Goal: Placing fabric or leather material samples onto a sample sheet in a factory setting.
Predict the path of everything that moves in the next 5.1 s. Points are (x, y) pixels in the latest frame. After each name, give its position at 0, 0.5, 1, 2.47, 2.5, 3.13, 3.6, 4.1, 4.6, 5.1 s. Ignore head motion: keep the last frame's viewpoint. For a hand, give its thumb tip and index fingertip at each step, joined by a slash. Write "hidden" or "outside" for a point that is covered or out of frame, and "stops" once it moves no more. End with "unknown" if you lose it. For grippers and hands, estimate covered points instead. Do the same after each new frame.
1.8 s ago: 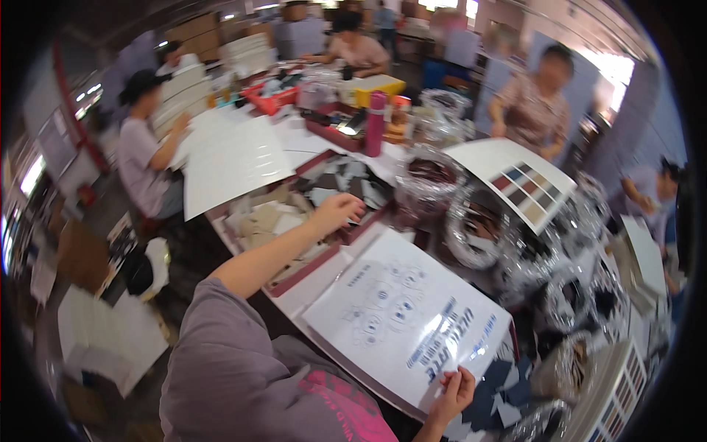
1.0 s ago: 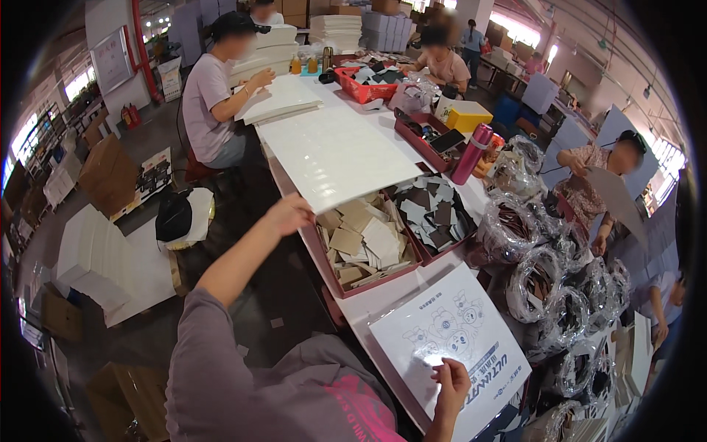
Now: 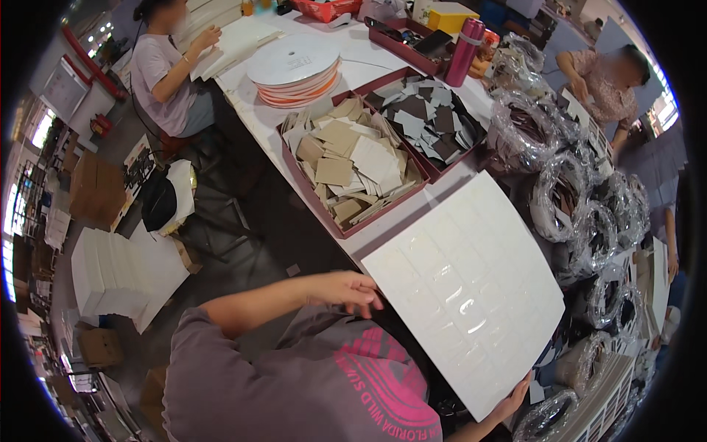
beige swatch: hidden hidden (431, 233) (408, 257) (408, 257) (409, 258) (410, 257) (409, 257) (417, 257) (427, 268)
slate grey swatch: hidden hidden hidden (517, 360) (516, 358) (507, 352) (505, 349) (505, 352) (507, 348) (459, 333)
left hand: (371, 296)/(382, 295) (347, 164)/(356, 155) (403, 214)/(404, 202) (385, 249)/(386, 240) (385, 249)/(386, 240) (386, 244)/(388, 242) (385, 251)/(390, 236) (381, 251)/(387, 238) (395, 285)/(409, 259) (394, 303)/(409, 277)
right hand: (527, 381)/(528, 365) (532, 394)/(540, 388) (558, 410)/(562, 408) (514, 375)/(522, 368) (513, 374)/(520, 367) (506, 367)/(509, 362) (505, 366)/(505, 364) (509, 368)/(512, 364) (505, 369)/(511, 365) (459, 351)/(460, 348)

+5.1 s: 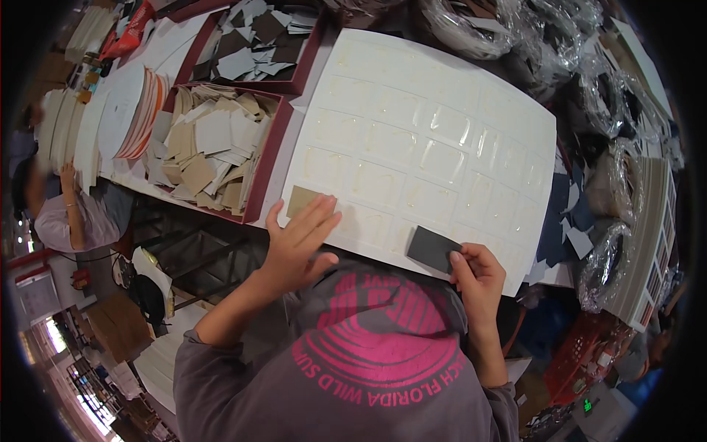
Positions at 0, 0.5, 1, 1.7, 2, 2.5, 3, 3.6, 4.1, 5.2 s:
slate grey swatch: (433, 250) (421, 243) (421, 243) (427, 241) (441, 247) stops
tan swatch: hidden hidden hidden hidden hidden hidden hidden (520, 227) (451, 210) (449, 210)
black-brown swatch: hidden hidden hidden hidden hidden hidden hidden (251, 19) (393, 260) (420, 249)
left hand: (341, 255)/(338, 216) (385, 287)/(389, 259) (391, 283)/(396, 253) (409, 286)/(414, 247) (401, 264)/(411, 230) (320, 194)/(312, 170) (272, 36)/(265, 28) (260, 25)/(258, 20) (388, 242)/(395, 244) (405, 246)/(405, 243)
right hand: (456, 256)/(457, 251) (439, 248)/(441, 245) (437, 251)/(439, 246) (446, 249)/(460, 235) (548, 228)/(553, 223) (626, 185)/(629, 175) (628, 185)/(626, 183) (540, 226)/(535, 214) (471, 210)/(470, 205) (463, 211)/(470, 204)

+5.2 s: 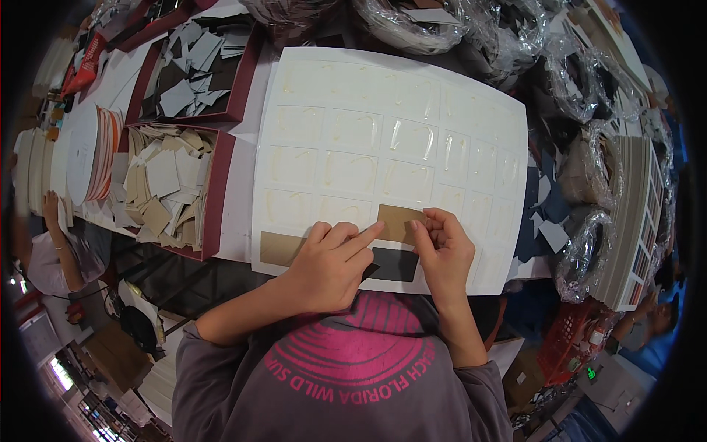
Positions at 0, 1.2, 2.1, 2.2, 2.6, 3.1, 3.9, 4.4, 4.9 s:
black-brown swatch: (370, 270) (282, 213) (287, 208) stops
dark purple swatch: hidden hidden hidden hidden hidden hidden (562, 64) (572, 65) (468, 187)
left hand: (357, 267)/(356, 264) (269, 211)/(270, 205) (269, 207)/(265, 188) (270, 209)/(265, 188) (286, 249)/(275, 204) outside outside outside (241, 190)/(232, 168)
right hand: (417, 223)/(425, 214) (434, 235)/(439, 216) (436, 232)/(437, 218) (437, 232)/(438, 219) (439, 231)/(440, 219) (441, 233)/(446, 219) (558, 69)/(565, 66) (569, 67)/(580, 68) (494, 196)/(499, 187)

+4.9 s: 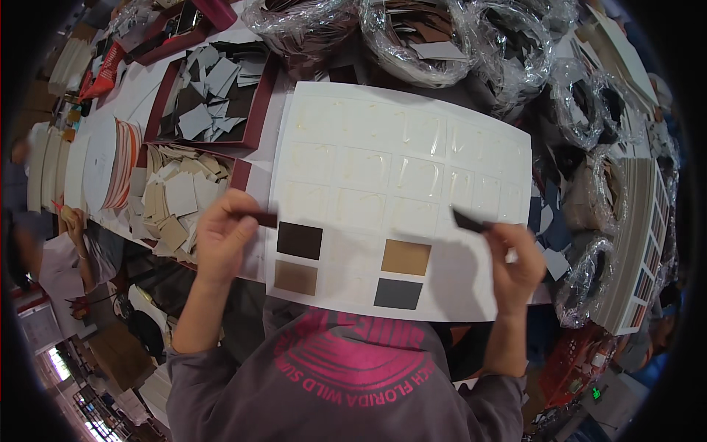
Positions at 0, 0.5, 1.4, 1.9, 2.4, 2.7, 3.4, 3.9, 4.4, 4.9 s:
dark purple swatch: (470, 221) (415, 233) (414, 218) stops
burgundy swatch: (261, 219) (355, 290) (382, 271) (386, 266) (388, 264) (386, 266) (292, 211) (310, 202) stops
left hand: (257, 220)/(249, 199) (342, 281)/(353, 282) (363, 264)/(370, 260) (370, 258)/(374, 254) (367, 258)/(374, 255) (369, 258)/(374, 255) (284, 206)/(292, 191) (304, 193)/(299, 187) (292, 193)/(289, 176) (285, 197)/(280, 179)
right hand: (494, 230)/(498, 223) (436, 222)/(433, 218) (428, 210)/(430, 204) (426, 210)/(432, 203) (445, 254)/(430, 240) (448, 256)/(431, 236) (457, 238)/(450, 213) (448, 243)/(446, 220) (447, 241)/(444, 221) (446, 245)/(443, 226)

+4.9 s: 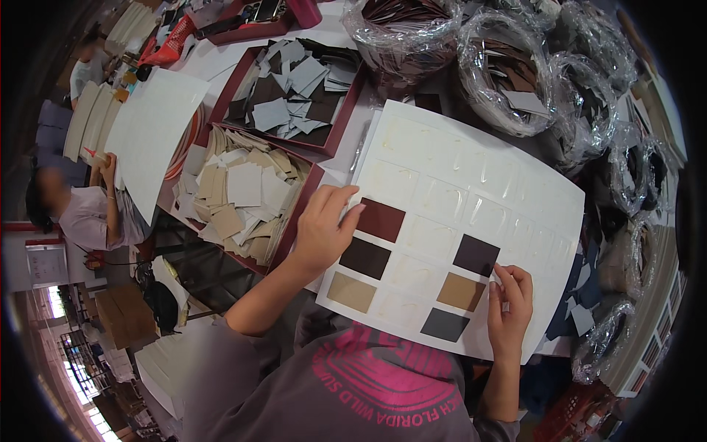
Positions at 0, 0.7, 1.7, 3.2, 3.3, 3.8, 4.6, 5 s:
chestnut brown swatch: hidden hidden (525, 85) (359, 337) (359, 337) (368, 333) (415, 276) (415, 274)
left hand: (355, 211)/(355, 192) (463, 146)/(458, 136) (517, 84)/(505, 74) (352, 330)/(358, 328) (352, 330)/(358, 327) (356, 323)/(364, 323) (400, 270)/(397, 267) (401, 269)/(395, 265)
right hand: (496, 286)/(497, 268) (485, 290)/(490, 272) (575, 102)/(576, 95) (419, 319)/(424, 314) (417, 320)/(428, 311) (417, 319)/(429, 310) (572, 280)/(576, 281) (600, 295)/(602, 297)

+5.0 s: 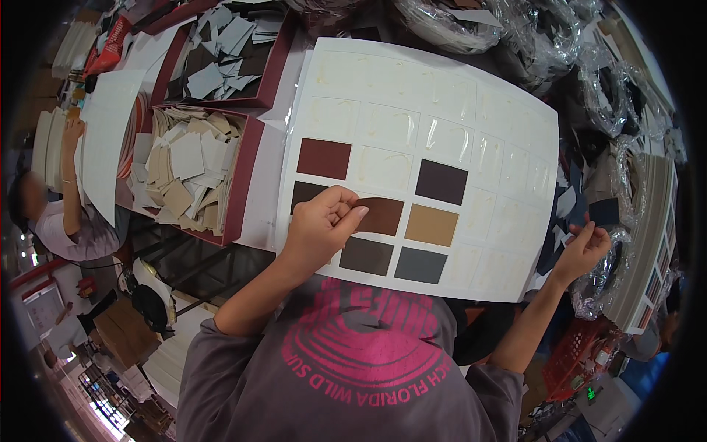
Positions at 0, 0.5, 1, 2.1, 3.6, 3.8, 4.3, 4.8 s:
white glued sample sheet: (424, 164) (424, 164) (424, 164) (424, 164) (424, 164) (431, 171) (434, 117) hidden
navy blue swatch: (603, 212) (570, 202) (571, 200) (386, 170) stops
left hand: (360, 211)/(354, 208) (355, 215)/(350, 188) (366, 251)/(364, 209) (363, 238)/(352, 195) (378, 211)/(382, 161) (298, 138)/(295, 121) (218, 136)/(228, 117) outside
right hand: (591, 222)/(594, 225) (576, 221)/(580, 219) (570, 228)/(575, 214) (407, 167)/(411, 165) (521, 208)/(535, 199) (541, 232)/(554, 225) (583, 256)/(578, 234) (493, 217)/(493, 209)

